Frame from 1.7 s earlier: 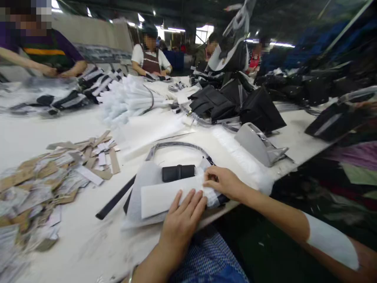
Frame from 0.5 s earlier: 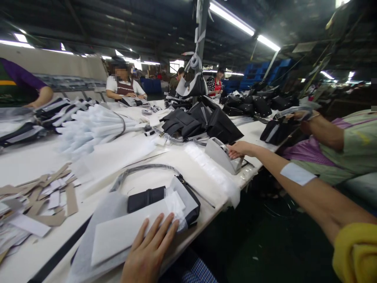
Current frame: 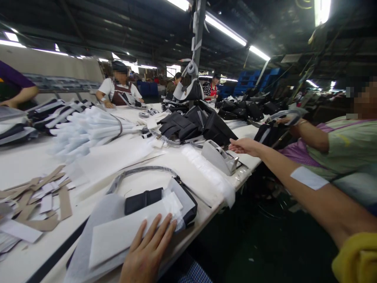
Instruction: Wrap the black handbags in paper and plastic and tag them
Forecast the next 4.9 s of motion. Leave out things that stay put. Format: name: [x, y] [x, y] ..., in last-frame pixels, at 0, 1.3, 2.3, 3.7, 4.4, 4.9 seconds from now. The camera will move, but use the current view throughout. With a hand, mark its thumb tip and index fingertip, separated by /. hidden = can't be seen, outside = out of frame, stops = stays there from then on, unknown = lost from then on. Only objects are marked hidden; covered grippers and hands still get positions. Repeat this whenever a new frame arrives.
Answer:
black handbag wrapped in white paper: [135, 226] [140, 223] [137, 225] [141, 222] [140, 220] [141, 218]
left hand: [156, 241]/[176, 222] [162, 240]/[177, 223] [168, 240]/[176, 225] [168, 239]/[176, 221] [160, 254]/[170, 232] [102, 251]/[128, 232]
right hand: [227, 142]/[230, 149] [204, 223]/[203, 225] [173, 215]/[173, 205] [166, 202]/[157, 188] [177, 233]/[162, 215] [175, 232]/[162, 214]

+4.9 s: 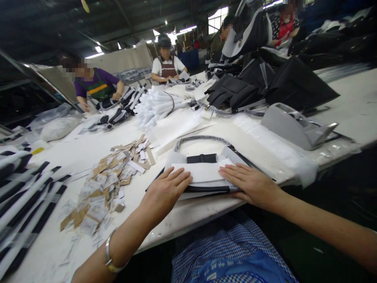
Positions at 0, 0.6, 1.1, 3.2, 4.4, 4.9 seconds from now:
black handbag wrapped in white paper: [201, 172] [200, 169] [202, 169] hidden [208, 157] [210, 175]
left hand: [179, 185]/[193, 178] [192, 197]/[197, 182] [190, 196]/[195, 183] unknown
right hand: [231, 191]/[219, 173] [234, 171]/[217, 166] [219, 195]/[213, 192] [246, 141]/[241, 142] [214, 195]/[204, 189] [191, 149]/[192, 146]

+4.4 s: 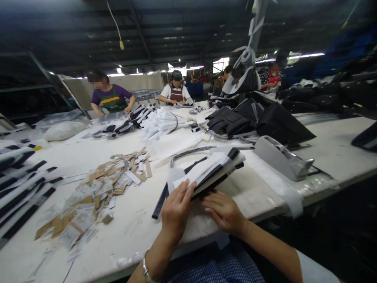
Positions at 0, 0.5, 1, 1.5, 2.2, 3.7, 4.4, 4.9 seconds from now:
black handbag wrapped in white paper: [203, 175] [204, 192] [200, 196] [201, 194] [201, 194] [202, 194] [208, 194] [209, 192]
left hand: [188, 197]/[193, 184] [201, 216]/[210, 205] [203, 220]/[210, 208] [203, 219]/[211, 209] [202, 219]/[211, 208] [202, 219]/[211, 207] [202, 220]/[210, 207] [203, 221]/[208, 209]
right hand: [206, 213]/[197, 206] [188, 166]/[189, 163] [184, 164]/[186, 165] [186, 160]/[184, 158] [189, 167]/[183, 166] [183, 166]/[177, 163] [191, 188]/[188, 189] [203, 200]/[202, 201]

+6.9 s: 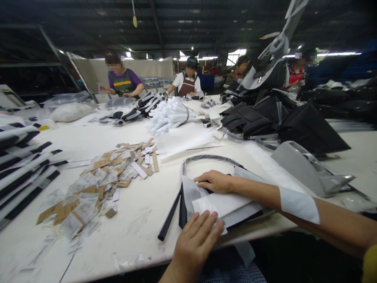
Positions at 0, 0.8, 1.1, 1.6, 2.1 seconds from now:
black handbag wrapped in white paper: [218, 201] [230, 197] [229, 196] [229, 199] [222, 196]
strip of clear tape: [245, 253] [247, 258] [222, 265] [227, 263] [213, 215]
left hand: [213, 234]/[224, 223] [209, 228]/[220, 217] [209, 228]/[220, 217] [212, 231]/[222, 218] [207, 229]/[214, 219]
right hand: [198, 184]/[192, 183] [249, 248]/[234, 241] [234, 280]/[220, 270] [234, 271]/[220, 264] [215, 209]/[203, 210]

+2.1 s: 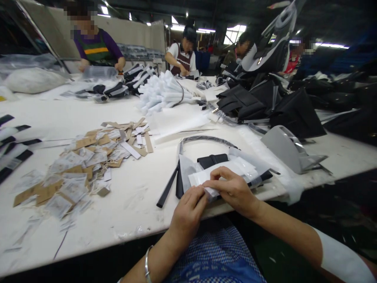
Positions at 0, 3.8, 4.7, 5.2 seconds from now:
right hand: [213, 184]/[202, 186] [340, 180]/[330, 177] [204, 183]/[204, 182] [203, 184]/[203, 183]

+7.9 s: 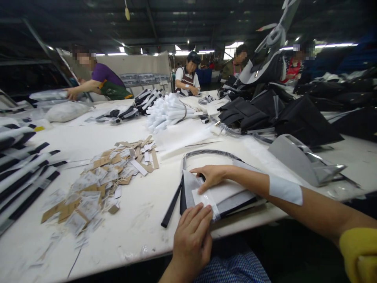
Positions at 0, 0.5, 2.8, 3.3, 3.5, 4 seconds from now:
black handbag wrapped in white paper: [220, 195] [219, 192] hidden hidden [217, 158] [224, 182]
coiled black strap in white wrap: hidden hidden hidden [204, 111] [239, 90] [238, 165]
right hand: [201, 195]/[190, 172] [191, 179]/[192, 177] unknown

